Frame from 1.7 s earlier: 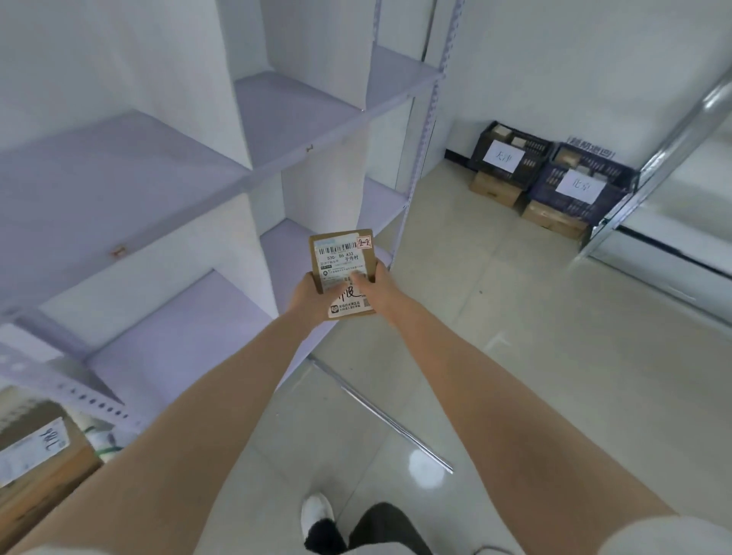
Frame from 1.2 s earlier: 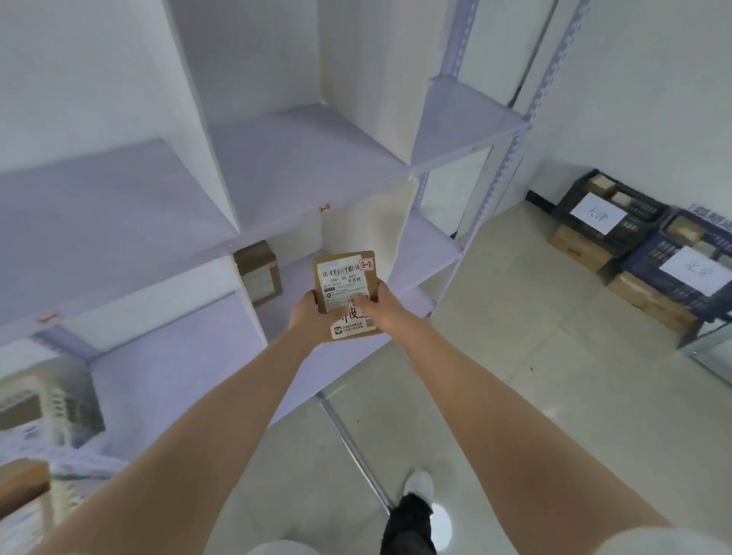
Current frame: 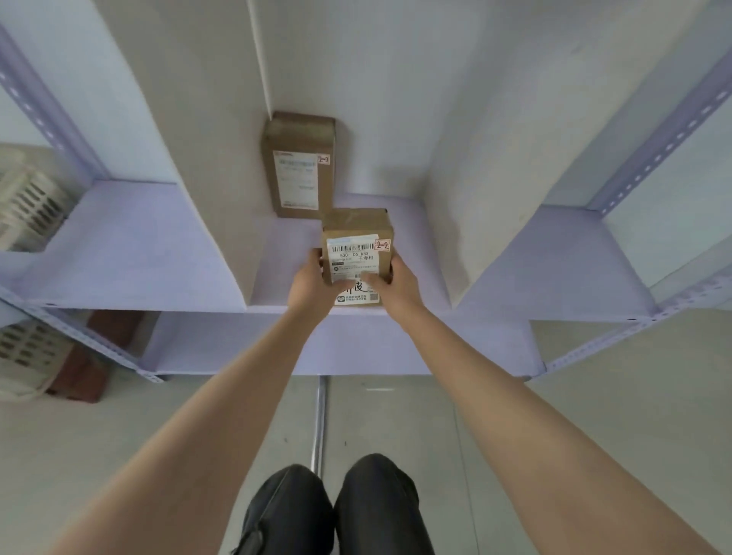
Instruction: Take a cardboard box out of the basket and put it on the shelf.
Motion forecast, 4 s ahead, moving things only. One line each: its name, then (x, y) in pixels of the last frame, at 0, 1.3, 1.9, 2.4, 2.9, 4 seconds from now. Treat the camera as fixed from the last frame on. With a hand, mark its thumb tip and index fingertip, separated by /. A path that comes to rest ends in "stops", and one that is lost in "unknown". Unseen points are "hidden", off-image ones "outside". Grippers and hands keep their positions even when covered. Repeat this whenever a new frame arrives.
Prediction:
small cardboard box with white label: (358, 255) (367, 206) (369, 180) (369, 174) (372, 174) (374, 86)
left hand: (352, 282)/(328, 260) (359, 230)/(347, 212) (361, 200)/(348, 194) (360, 193)/(345, 188) (363, 204)/(346, 190) (265, 258)/(204, 200)
right hand: (362, 276)/(372, 250) (366, 226)/(378, 206) (371, 199)/(379, 181) (371, 189)/(380, 175) (372, 195)/(394, 180) (364, 226)/(391, 191)

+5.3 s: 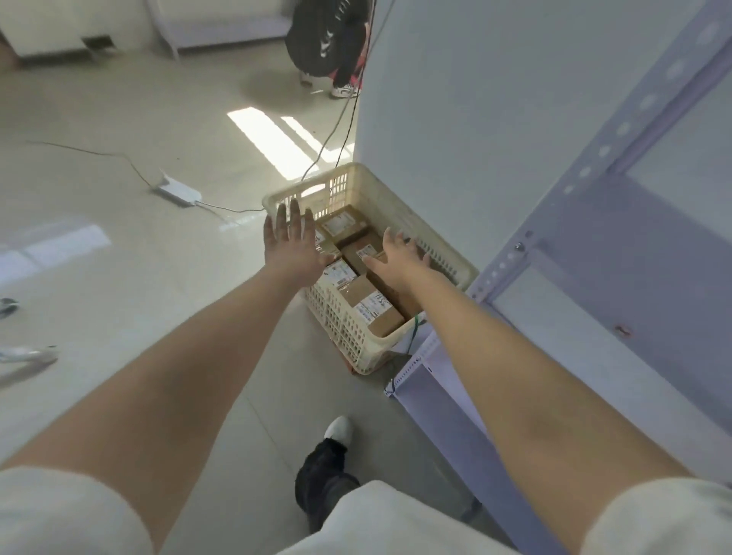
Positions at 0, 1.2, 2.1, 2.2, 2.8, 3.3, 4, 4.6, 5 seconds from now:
large printed cardboard box marked 7786: (400, 291) (412, 260) (403, 289) (402, 288) (399, 258) (407, 222) (367, 271) (352, 420) outside
left hand: (333, 251)/(305, 208) (382, 236)/(363, 238) (399, 267)/(370, 282) (399, 270)/(369, 283) (394, 240)/(378, 252) (404, 192)/(389, 204) (356, 229)/(362, 236) (356, 388)/(368, 378) outside/(456, 540)
right hand: (365, 258)/(390, 230) (433, 243)/(447, 246) (416, 269)/(432, 275) (413, 270)/(431, 273) (407, 240)/(417, 251) (408, 199)/(415, 227) (355, 235)/(372, 266) (338, 402)/(339, 426) outside

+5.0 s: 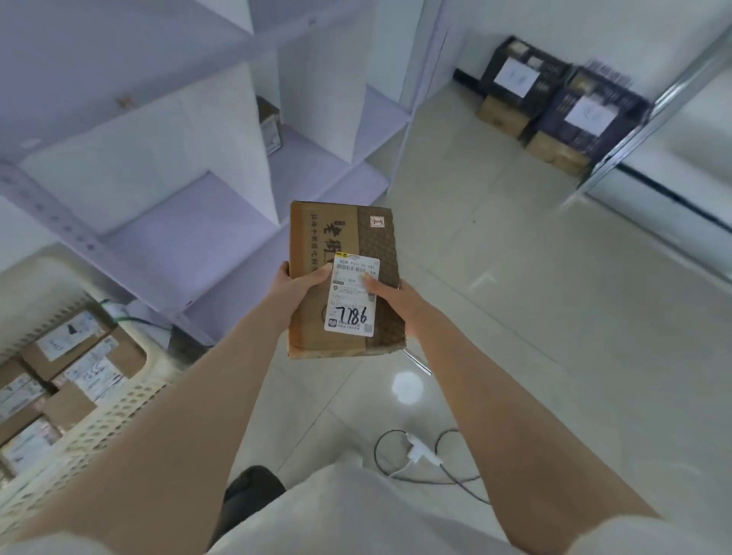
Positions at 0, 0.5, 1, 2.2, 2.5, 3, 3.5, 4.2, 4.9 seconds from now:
large printed cardboard box marked 7786: (345, 279) (414, 154) (469, 78) (411, 82) (392, 89) (378, 95) (375, 94) (350, 80) (340, 73)
left hand: (335, 266)/(314, 264) (405, 144)/(385, 148) (464, 61)/(439, 78) (410, 91)/(393, 86) (392, 98)/(375, 90) (377, 111)/(359, 101) (378, 116)/(357, 107) (353, 97)/(337, 96) (343, 91)/(327, 92)
right hand: (356, 280)/(361, 284) (423, 156)/(422, 168) (475, 81)/(474, 93) (420, 87)/(412, 75) (401, 98)/(396, 86) (389, 108)/(385, 90) (386, 112)/(383, 89) (359, 96)/(358, 80) (348, 90)/(348, 75)

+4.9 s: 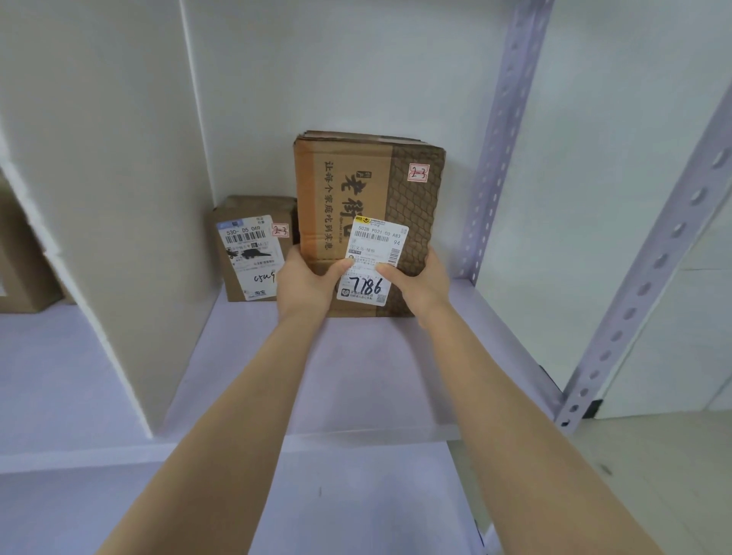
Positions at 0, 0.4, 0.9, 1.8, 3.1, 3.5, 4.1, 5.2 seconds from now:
left hand: (348, 257)/(312, 248) (351, 256)/(311, 247) (352, 255)/(308, 247) (334, 275)/(285, 227) unknown
right hand: (377, 266)/(405, 244) (376, 266)/(409, 244) (380, 265)/(410, 250) (400, 261)/(453, 229) unknown

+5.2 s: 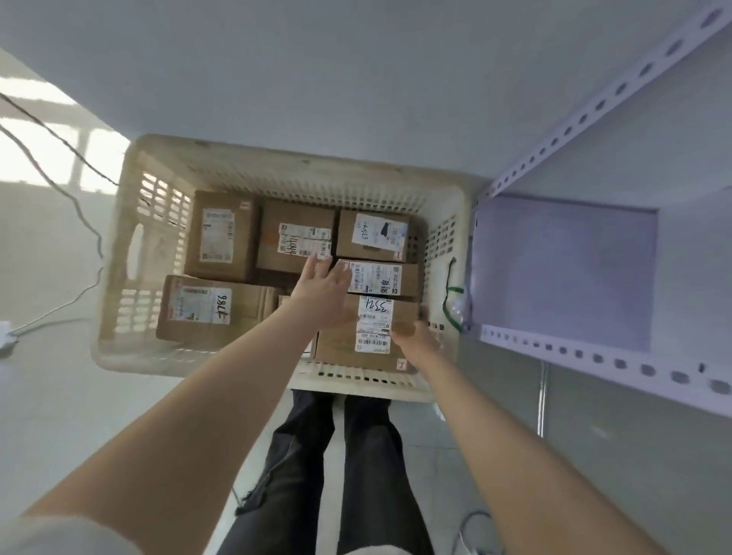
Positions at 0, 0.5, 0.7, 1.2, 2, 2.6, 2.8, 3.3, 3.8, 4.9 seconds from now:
taped cardboard box marked 3321: (366, 332) (371, 336) (371, 335) (371, 311) (368, 269) (367, 258) (367, 257) (353, 259) (367, 344) (549, 441)
left hand: (360, 311)/(350, 262) (373, 330)/(377, 283) (373, 334)/(377, 290) (370, 306)/(368, 272) (363, 260)/(342, 255) (363, 251)/(344, 250) (368, 249)/(343, 244) (351, 266)/(336, 254) (357, 403)/(335, 349) (609, 523)/(556, 472)
right hand: (389, 333)/(413, 321) (382, 330)/(407, 334) (381, 330)/(407, 331) (390, 301)/(403, 297) (368, 267)/(390, 262) (373, 255)/(398, 247) (371, 248)/(407, 243) (349, 261)/(384, 243) (357, 405)/(424, 344) (623, 549)/(638, 462)

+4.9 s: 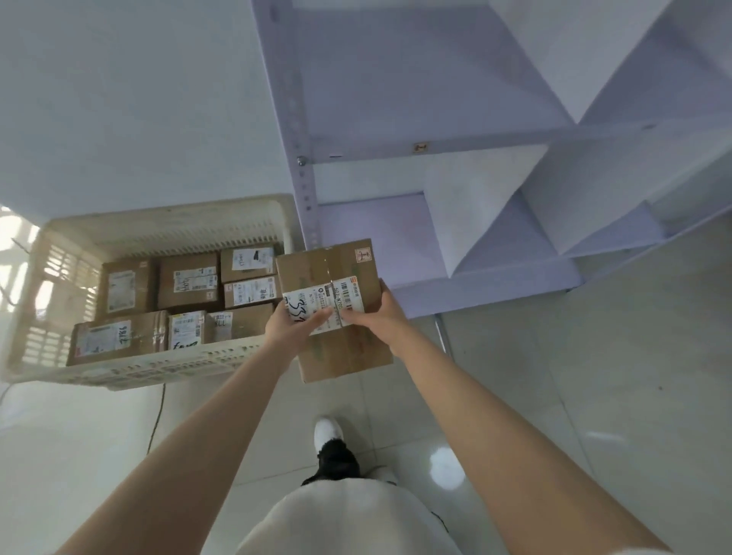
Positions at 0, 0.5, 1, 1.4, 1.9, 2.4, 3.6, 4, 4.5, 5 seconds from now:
taped cardboard box marked 3321: (334, 309) (388, 265) (372, 248) (362, 246) (357, 238) (356, 230) (345, 195) (345, 190) stops
left hand: (332, 309)/(314, 306) (390, 266)/(362, 260) (372, 256)/(348, 241) (360, 254)/(340, 238) (352, 244)/(329, 230) (356, 243)/(325, 225) (342, 207)/(316, 194) (343, 203)/(317, 192) (344, 202)/(306, 192) (341, 211)/(314, 196)
right hand: (333, 313)/(361, 286) (388, 279)/(414, 247) (373, 261)/(392, 231) (365, 258)/(382, 231) (361, 250)/(379, 223) (358, 242)/(378, 214) (349, 206)/(366, 181) (349, 200)/(365, 177) (348, 201)/(371, 179) (363, 217)/(398, 190)

